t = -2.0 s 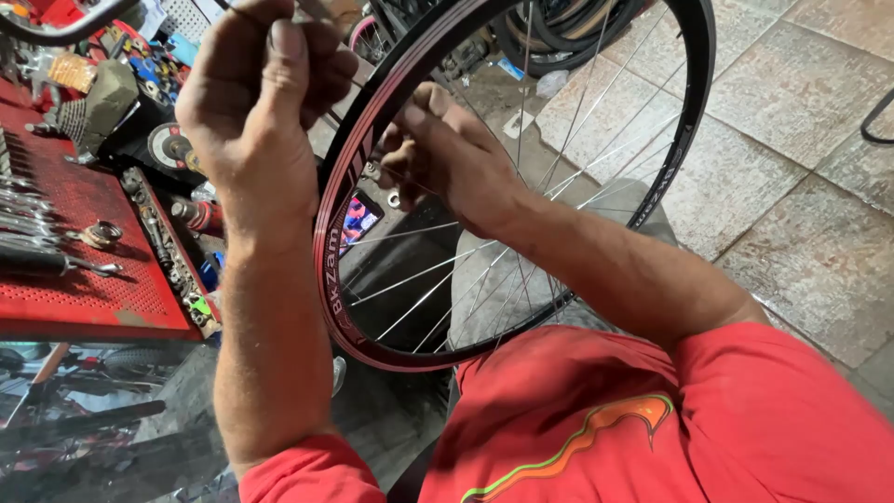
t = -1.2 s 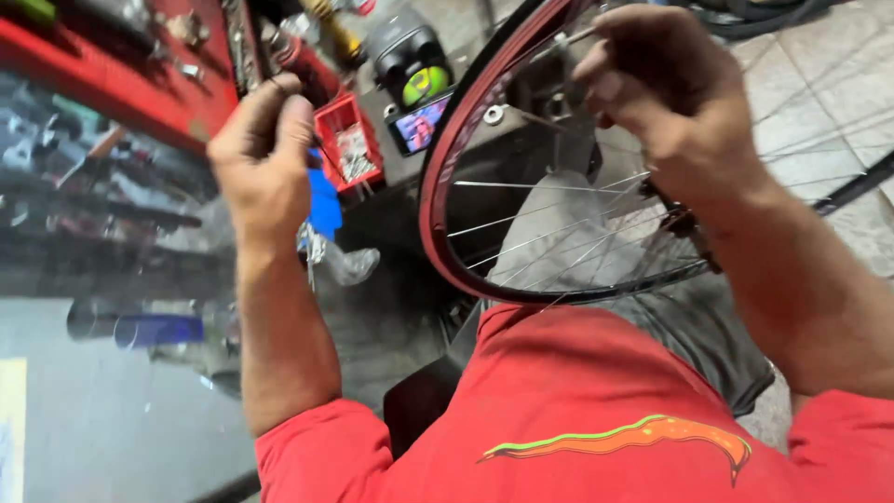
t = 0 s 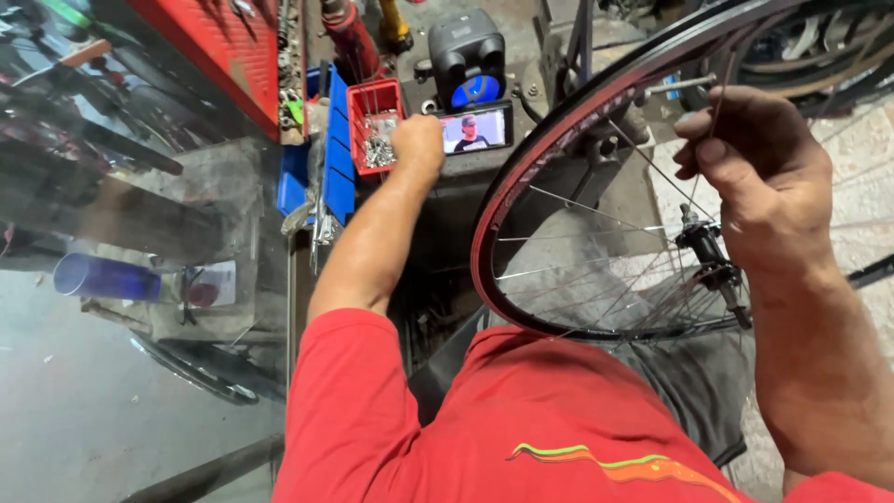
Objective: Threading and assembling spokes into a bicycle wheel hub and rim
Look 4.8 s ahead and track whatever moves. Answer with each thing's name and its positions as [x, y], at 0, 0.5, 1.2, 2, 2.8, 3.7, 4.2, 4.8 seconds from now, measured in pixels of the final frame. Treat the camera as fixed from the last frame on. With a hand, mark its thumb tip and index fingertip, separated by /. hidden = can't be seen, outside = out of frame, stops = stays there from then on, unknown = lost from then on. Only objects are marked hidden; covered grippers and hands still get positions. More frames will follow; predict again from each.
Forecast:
black spoked bicycle wheel: [698, 175] [705, 180] [719, 162] [738, 179] [876, 252] [829, 212] [868, 217] outside
thin black spoke tool: hidden hidden hidden hidden [688, 18] outside hidden hidden
left hand: [422, 137]/[431, 139] [380, 112]/[380, 114] [352, 107]/[349, 91] outside [625, 117]/[636, 90] [502, 51]/outside unknown
right hand: [704, 146]/[718, 101] [700, 145]/[714, 102] [637, 114]/[655, 67] [653, 165]/[649, 101] outside outside outside outside

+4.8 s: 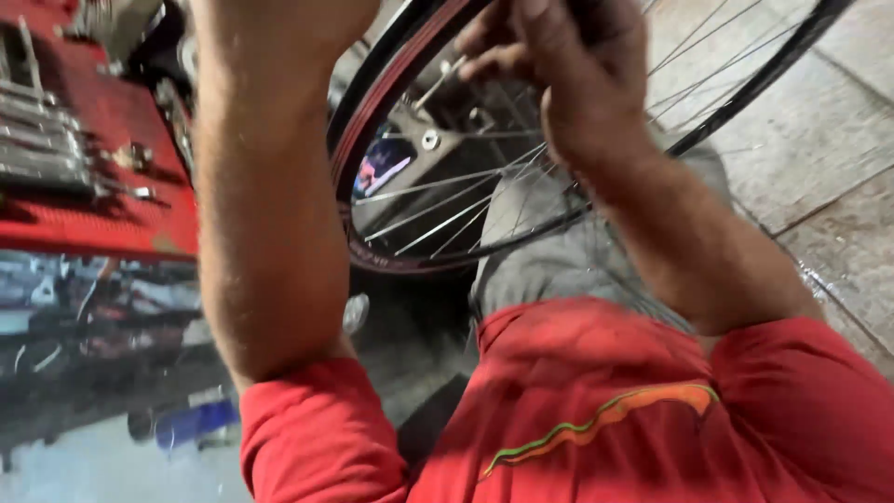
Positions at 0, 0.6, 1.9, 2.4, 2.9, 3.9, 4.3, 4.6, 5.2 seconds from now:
black spoked bicycle wheel: [587, 91] [609, 86] [612, 78] [611, 84] [612, 85] [609, 88] stops
left hand: outside/[306, 0] outside outside unknown
right hand: outside outside outside outside outside outside outside outside/[494, 8] outside

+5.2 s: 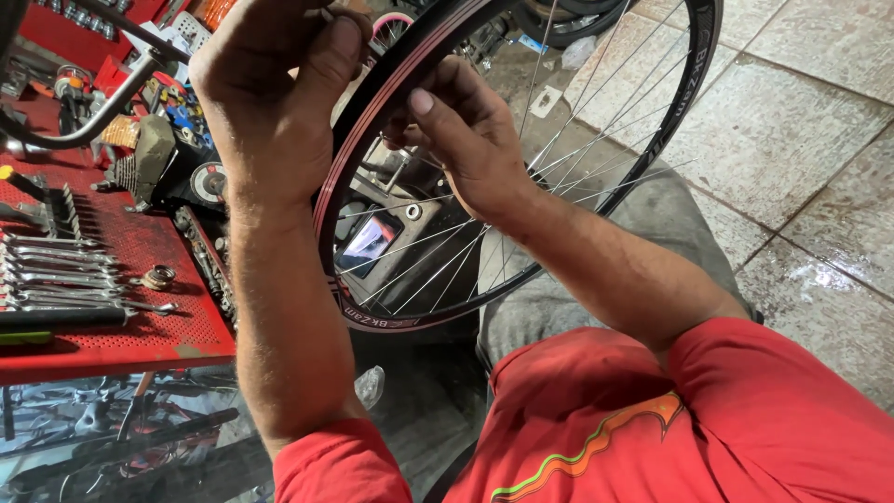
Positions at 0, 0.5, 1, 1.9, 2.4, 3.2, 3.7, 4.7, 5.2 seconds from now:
black spoked bicycle wheel: [517, 151] [501, 143] [450, 162] [439, 193] [435, 195] [486, 155] [477, 151] [506, 150] [516, 158]
left hand: [350, 25]/[336, 3] [194, 54]/[197, 16] [251, 301]/[247, 290] [324, 271]/[313, 265] [358, 288]/[363, 282] [317, 299]/[314, 296] [216, 296]/[191, 285] [221, 165]/[225, 156] [218, 159]/[221, 143]
right hand: [416, 100]/[411, 91] [394, 176]/[387, 192] [422, 127]/[422, 158] [412, 119]/[431, 144] [403, 125]/[424, 153] [425, 135]/[413, 150] [422, 172]/[404, 144] outside unknown

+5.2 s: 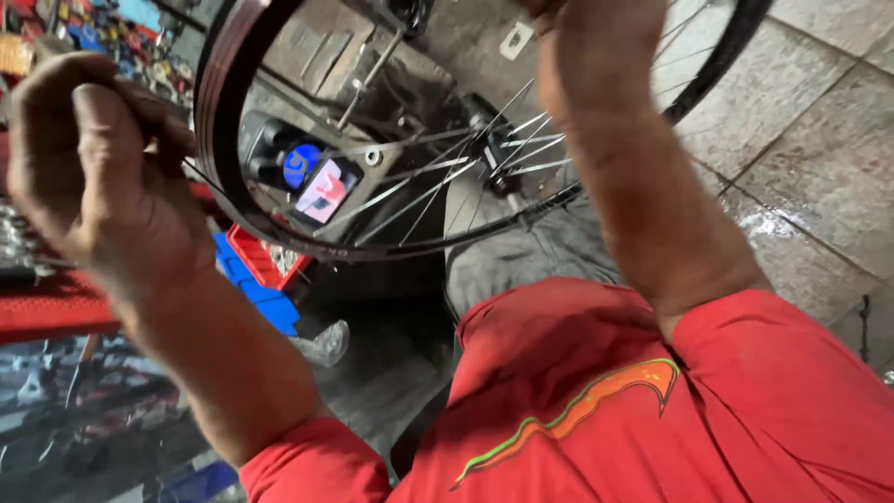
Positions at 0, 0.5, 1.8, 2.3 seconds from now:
black spoked bicycle wheel: [481, 98] [494, 109] [508, 95] [512, 99]

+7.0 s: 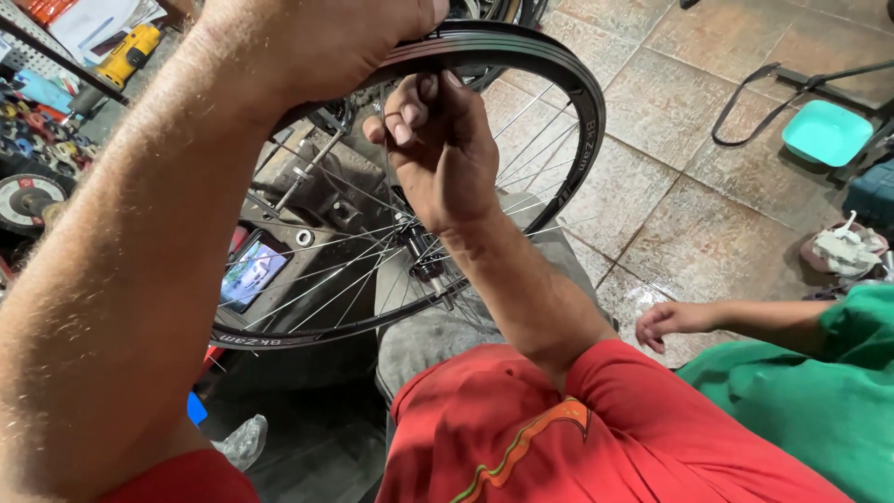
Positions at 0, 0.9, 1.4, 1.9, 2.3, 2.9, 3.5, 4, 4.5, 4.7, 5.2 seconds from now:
black spoked bicycle wheel: [398, 193] [390, 198] [394, 207] [395, 206] [399, 209] [401, 209] [403, 211] [393, 211] [394, 215] [394, 215] [401, 219]
left hand: [262, 32]/[236, 42] [267, 85]/[233, 100] unknown
right hand: [443, 83]/[416, 107] [423, 87]/[408, 96] [429, 92]/[406, 123] [423, 98]/[404, 105] [430, 97]/[397, 124] [432, 94]/[398, 121] [430, 94]/[407, 123] [430, 84]/[401, 108] [422, 93]/[403, 98] [432, 90]/[409, 101] [428, 89]/[407, 111]

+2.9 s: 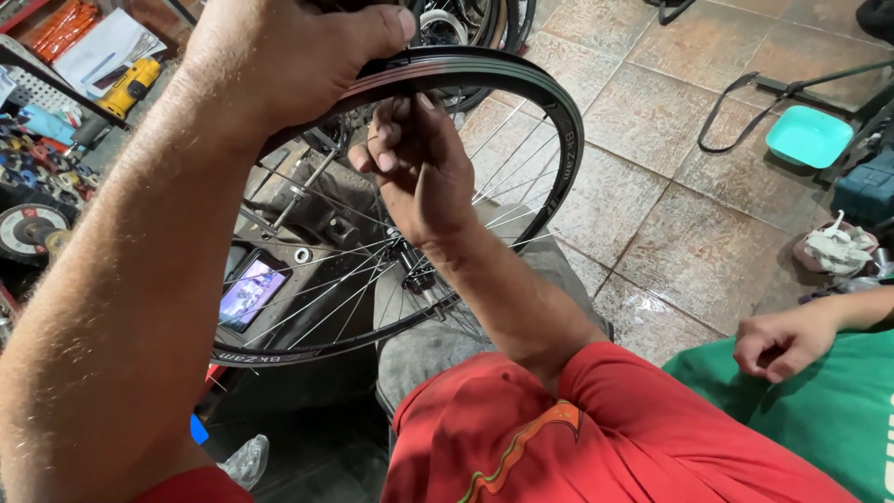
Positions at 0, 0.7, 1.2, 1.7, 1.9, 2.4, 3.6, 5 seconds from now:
left hand: [403, 23]/[362, 29] [400, 23]/[361, 25] [402, 10]/[391, 12] [405, 9]/[397, 21] [413, 10]/[407, 33] [407, 16]/[397, 43] outside [415, 40]/[404, 53]
right hand: [415, 99]/[385, 125] [414, 100]/[393, 127] [413, 90]/[387, 113] [406, 98]/[389, 104] [416, 96]/[394, 107] [412, 95]/[393, 116] [417, 98]/[388, 109] [403, 113]/[383, 102]

